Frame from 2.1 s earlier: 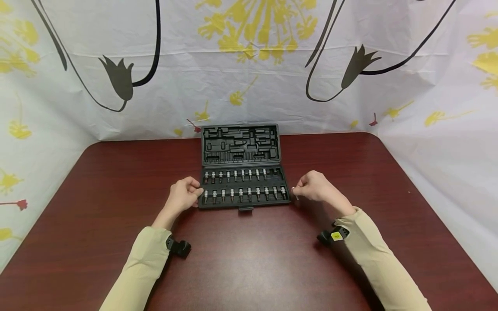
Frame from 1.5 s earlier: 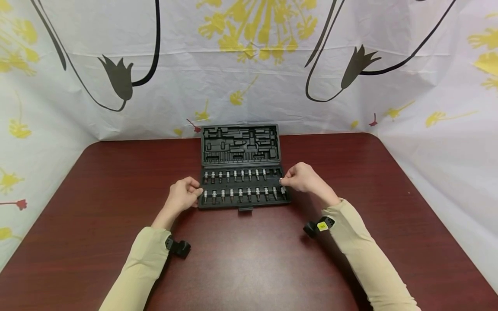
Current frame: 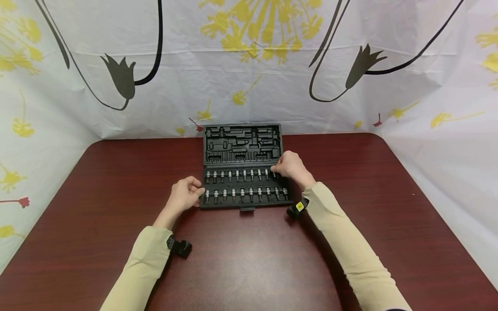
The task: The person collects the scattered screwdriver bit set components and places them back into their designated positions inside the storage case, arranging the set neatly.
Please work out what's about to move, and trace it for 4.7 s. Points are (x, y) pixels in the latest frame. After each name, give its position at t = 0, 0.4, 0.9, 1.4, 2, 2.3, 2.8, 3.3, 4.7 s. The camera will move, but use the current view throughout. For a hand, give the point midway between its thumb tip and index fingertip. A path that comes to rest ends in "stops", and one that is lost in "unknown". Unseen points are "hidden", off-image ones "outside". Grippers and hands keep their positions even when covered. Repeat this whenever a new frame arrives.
right hand: (280, 171) (280, 171) (281, 173) (281, 173) (291, 174) (297, 179) (306, 188) (326, 202) (347, 223)

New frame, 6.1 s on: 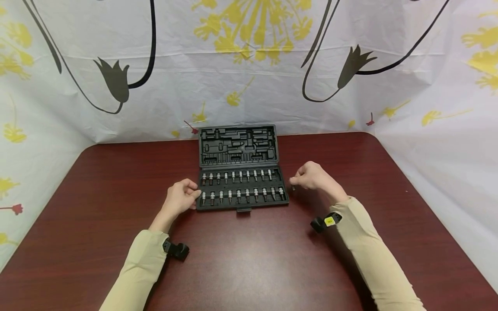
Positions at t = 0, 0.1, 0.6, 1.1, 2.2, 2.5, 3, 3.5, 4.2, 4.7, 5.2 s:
silver socket screwdriver bit: (293, 186) (289, 182) (277, 173) stops
left hand: (203, 191) (203, 191) (203, 191) (203, 191) (203, 190) (196, 157) (200, 134) (201, 130) (198, 128) (198, 129) (197, 134)
right hand: (301, 184) (297, 181) (285, 171) (282, 172) (285, 167) (284, 139) (280, 126) (280, 122) (285, 122) (286, 123) (288, 128)

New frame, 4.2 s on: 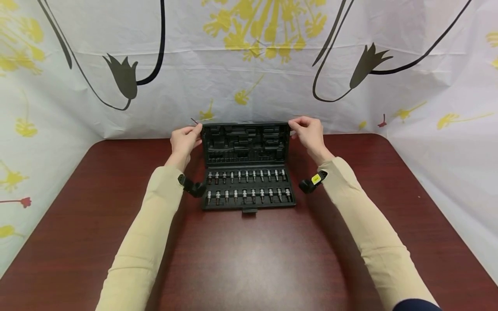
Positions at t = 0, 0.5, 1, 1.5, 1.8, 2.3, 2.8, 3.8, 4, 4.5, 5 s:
black plastic bit case: (247, 167) (247, 167) (247, 167) (248, 173) (248, 177) (248, 182) (249, 183) (249, 185) (249, 186) (248, 186) hidden
left hand: (205, 126) (205, 128) (203, 132) (201, 147) (201, 156) (202, 171) (203, 185) (210, 202) (212, 196) (248, 200) unknown
right hand: (293, 122) (294, 123) (297, 128) (301, 142) (303, 153) (306, 168) (305, 186) (297, 202) (279, 200) (260, 199) unknown

